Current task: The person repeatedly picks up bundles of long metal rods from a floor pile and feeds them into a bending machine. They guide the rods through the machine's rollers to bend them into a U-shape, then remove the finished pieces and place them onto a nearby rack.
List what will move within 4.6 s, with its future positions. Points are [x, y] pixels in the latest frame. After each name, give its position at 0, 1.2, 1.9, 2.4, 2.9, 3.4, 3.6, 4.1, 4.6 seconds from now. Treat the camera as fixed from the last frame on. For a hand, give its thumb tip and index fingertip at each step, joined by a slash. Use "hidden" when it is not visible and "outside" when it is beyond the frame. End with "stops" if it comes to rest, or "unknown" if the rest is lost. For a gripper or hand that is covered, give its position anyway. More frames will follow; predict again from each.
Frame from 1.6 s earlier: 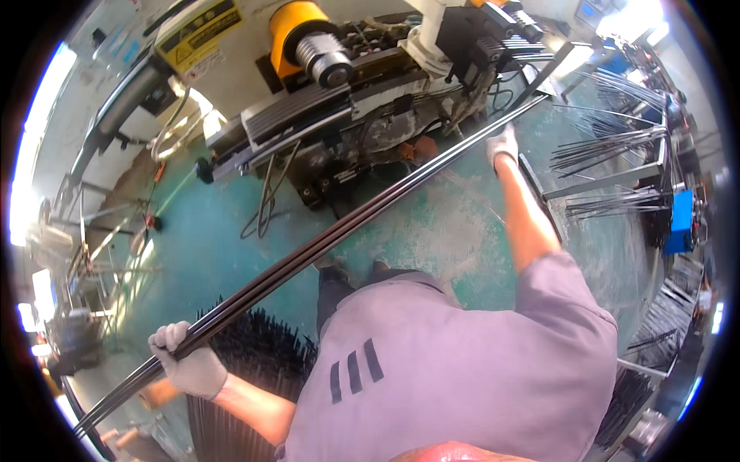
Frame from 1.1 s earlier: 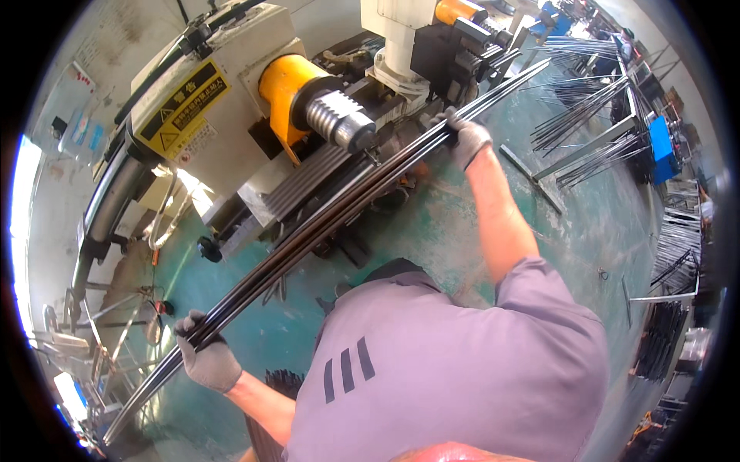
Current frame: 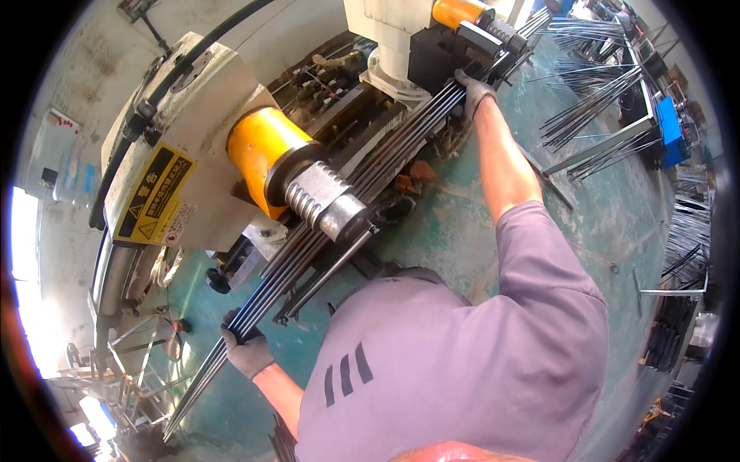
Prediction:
bundle of long dark metal rods: [372, 173] [376, 169] [344, 227] [372, 181] [241, 323] [232, 337] [232, 338] [239, 325] [252, 315]
left hand: [219, 332]/[225, 317] [221, 326]/[226, 314] [241, 329]/[250, 306] [218, 390]/[223, 373] [175, 423]/[174, 412] [168, 418]/[168, 417] [169, 420]/[168, 417] [172, 418]/[170, 411] [175, 420]/[177, 411]
right hand: [456, 71]/[457, 77] [445, 79]/[445, 84] [435, 91]/[430, 91] [472, 66]/[466, 70] [451, 258]/[453, 261] [440, 242]/[444, 255] [428, 247]/[430, 255] [403, 252]/[407, 255] [411, 259]/[413, 265]

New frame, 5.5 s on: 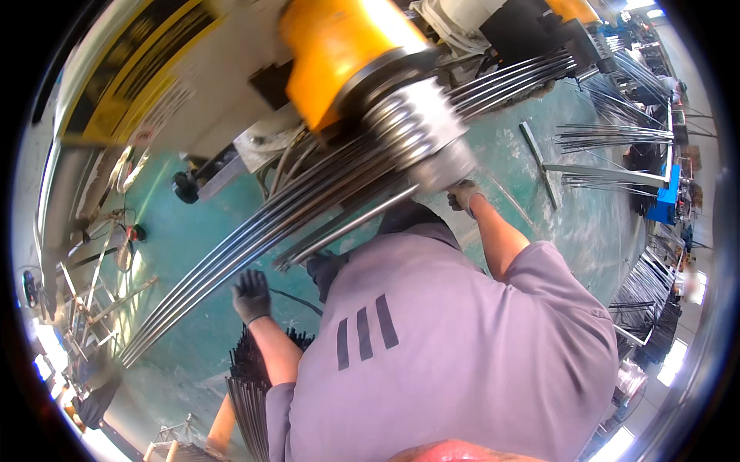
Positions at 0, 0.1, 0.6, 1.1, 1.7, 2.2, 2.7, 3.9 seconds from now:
bundle of long dark metal rods: [353, 171] [353, 171] [353, 171] [353, 171] [353, 171] [417, 68] [383, 75] [402, 73]
left hand: [241, 276]/[243, 268] [285, 259]/[282, 254] [324, 237]/[323, 230] [404, 195]/[396, 185] [348, 209]/[351, 208] [295, 232]/[285, 223] [223, 277]/[213, 276] unknown
right hand: [447, 182]/[449, 188] [458, 172]/[460, 179] [489, 170]/[489, 176] [487, 129]/[487, 132] [510, 117]/[501, 115] [543, 42]/[538, 41] [534, 39]/[532, 40] [534, 40]/[530, 39]

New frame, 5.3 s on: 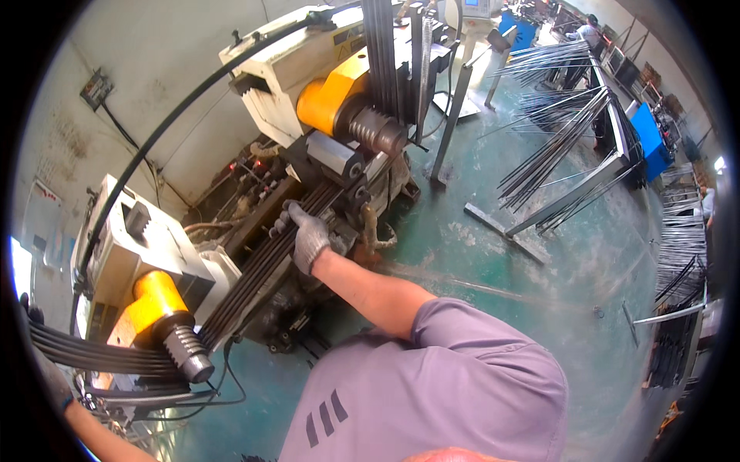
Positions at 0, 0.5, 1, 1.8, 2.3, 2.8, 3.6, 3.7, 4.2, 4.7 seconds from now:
bundle of long dark metal rods: [273, 252] [278, 263] [280, 258] [282, 274] [410, 279] [583, 214] [621, 143] [624, 135] hidden hidden
right hand: [293, 204]/[287, 207] [298, 211]/[294, 213] [294, 213]/[290, 217] [299, 223]/[297, 225] [422, 250]/[420, 248] [594, 200]/[588, 206] [619, 145]/[620, 146] [625, 133]/[625, 134] [563, 234]/[563, 227] [522, 269]/[522, 268]

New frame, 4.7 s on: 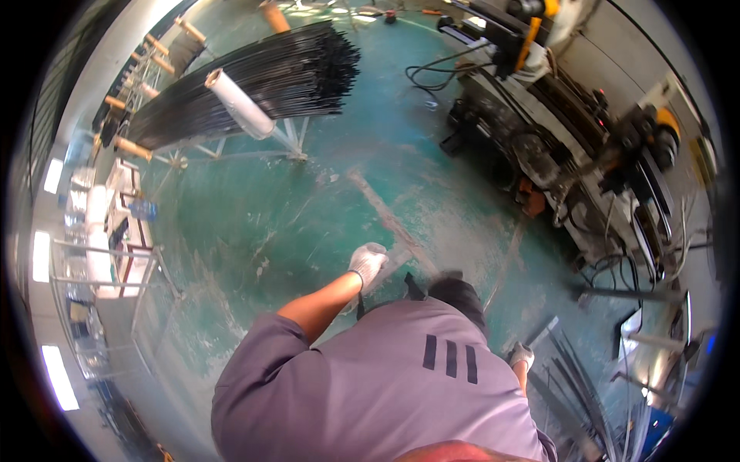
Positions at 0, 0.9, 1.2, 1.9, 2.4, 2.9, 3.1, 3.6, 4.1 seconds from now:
bundle of long dark metal rods: hidden hidden hidden hidden hidden [230, 77] [232, 74] [245, 85] [281, 84]
left hand: [387, 258]/[386, 252] [301, 145]/[304, 145] [251, 113]/[252, 112] [264, 112]/[266, 113] [262, 112]/[264, 113] [262, 107]/[264, 108] [264, 100]/[267, 101] [251, 81]/[258, 79] [256, 79]/[258, 79]
right hand: [517, 342]/[517, 343] [308, 69]/[317, 59] [271, 82]/[279, 64] [273, 79]/[279, 72] [273, 78]/[277, 76] [261, 73]/[267, 74] [259, 72]/[267, 73] [357, 64]/[367, 62] [383, 87]/[388, 86]

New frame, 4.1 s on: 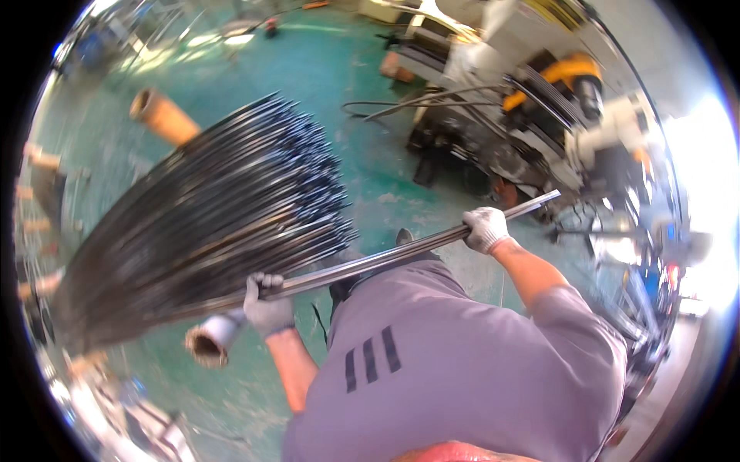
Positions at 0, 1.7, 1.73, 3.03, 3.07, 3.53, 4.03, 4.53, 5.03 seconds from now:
bundle of long dark metal rods: [318, 278] [544, 144] [546, 144] [503, 116] [505, 116] [504, 123] [482, 136] [471, 135] [469, 46]
left hand: [250, 278]/[257, 278] [485, 42]/[492, 42] [479, 37]/[486, 37] [473, 38]/[476, 44] [478, 41]/[480, 46] [465, 49]/[479, 57] [471, 62]/[481, 70] [402, 47]/[406, 56] [257, 2]/[266, 2]
right hand: [468, 230]/[470, 225] [611, 164]/[604, 164] [612, 165]/[605, 166] [596, 151]/[590, 153] [594, 147]/[589, 149] [608, 168]/[605, 167] [601, 159]/[594, 159] [609, 164]/[604, 169] [531, 207]/[522, 206]

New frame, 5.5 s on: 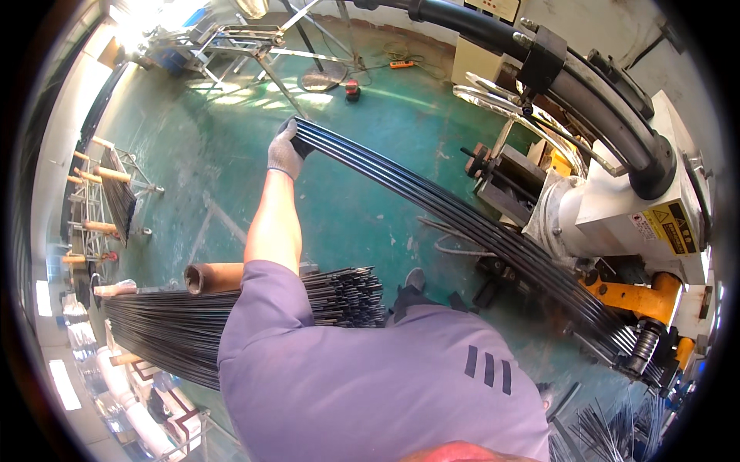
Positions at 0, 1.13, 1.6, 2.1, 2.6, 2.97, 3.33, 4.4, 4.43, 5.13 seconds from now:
bundle of long dark metal rods: [534, 263] [606, 317] [606, 317] [606, 317] [606, 317] [636, 329] [635, 322] [633, 317] [633, 318] [636, 324]
left hand: [292, 121]/[300, 116] [504, 316]/[501, 314] [520, 301]/[514, 297] [545, 349]/[546, 344] [534, 332]/[531, 328] [527, 328]/[526, 323] [519, 310]/[518, 306] unknown
right hand: [541, 363]/[534, 362] [542, 385]/[536, 387] [553, 394]/[548, 396] [593, 368]/[587, 370] [615, 371]/[615, 364] [664, 361]/[665, 354] [664, 356]/[663, 355] stops

